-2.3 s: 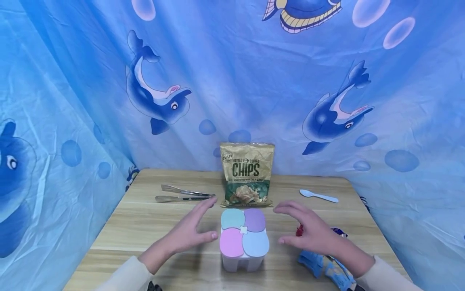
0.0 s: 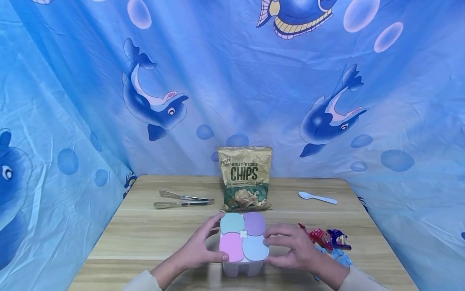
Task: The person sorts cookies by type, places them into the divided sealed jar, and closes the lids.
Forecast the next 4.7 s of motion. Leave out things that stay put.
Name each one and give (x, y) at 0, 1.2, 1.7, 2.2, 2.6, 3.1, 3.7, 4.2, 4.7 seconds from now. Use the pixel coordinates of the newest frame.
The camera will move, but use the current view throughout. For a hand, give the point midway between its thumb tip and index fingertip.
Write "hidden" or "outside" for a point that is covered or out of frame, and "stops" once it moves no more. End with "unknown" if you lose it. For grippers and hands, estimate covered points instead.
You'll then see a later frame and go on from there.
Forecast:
light blue hinged jar lid: (255, 247) (252, 230) stops
left hand: (222, 234) (222, 232) (223, 232) (228, 228) (236, 237) stops
right hand: (261, 254) (255, 224) (254, 223) (253, 222) (252, 221) (252, 221) (291, 213) (327, 220) (339, 234)

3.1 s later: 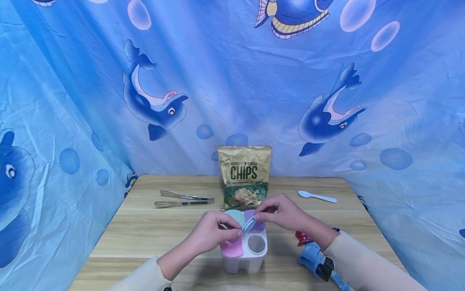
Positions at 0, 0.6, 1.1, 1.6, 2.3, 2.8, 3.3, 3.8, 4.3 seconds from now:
dark blue wrapped cookie: (337, 236) (337, 236) (337, 236) (337, 236) (337, 237) (338, 238) (334, 222) (305, 211) (277, 221)
right hand: (251, 219) (290, 211) (326, 218) (338, 232) (338, 236) (339, 236) (334, 219) (305, 210) (276, 221)

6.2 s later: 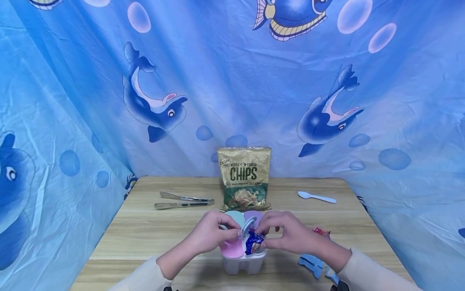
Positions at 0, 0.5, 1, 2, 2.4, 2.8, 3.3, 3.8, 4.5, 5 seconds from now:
right hand: (255, 243) (253, 244) (253, 247) (251, 249) (252, 251) (253, 250) (250, 252) (250, 249) (289, 217) (320, 223)

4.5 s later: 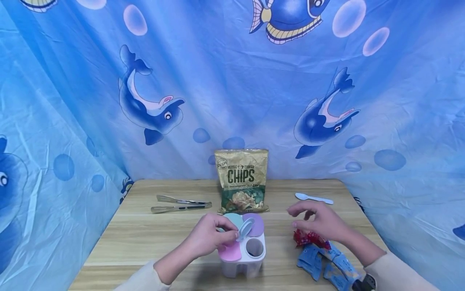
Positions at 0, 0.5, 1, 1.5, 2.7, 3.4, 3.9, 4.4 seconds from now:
red wrapped cookie: (318, 240) (318, 240) (317, 239) (317, 238) (313, 219) (279, 223) (261, 239) (257, 244)
right hand: (287, 219) (317, 224) (323, 236) (320, 241) (316, 222) (283, 224) (264, 239) (256, 244)

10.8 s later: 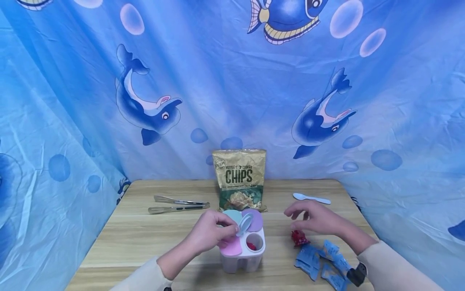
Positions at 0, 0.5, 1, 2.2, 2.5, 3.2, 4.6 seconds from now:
red wrapped cookie: (299, 237) (299, 237) (299, 236) (302, 236) (302, 234) (280, 220) (252, 240)
right hand: (284, 223) (298, 227) (296, 229) (297, 231) (298, 231) (278, 220) (249, 244)

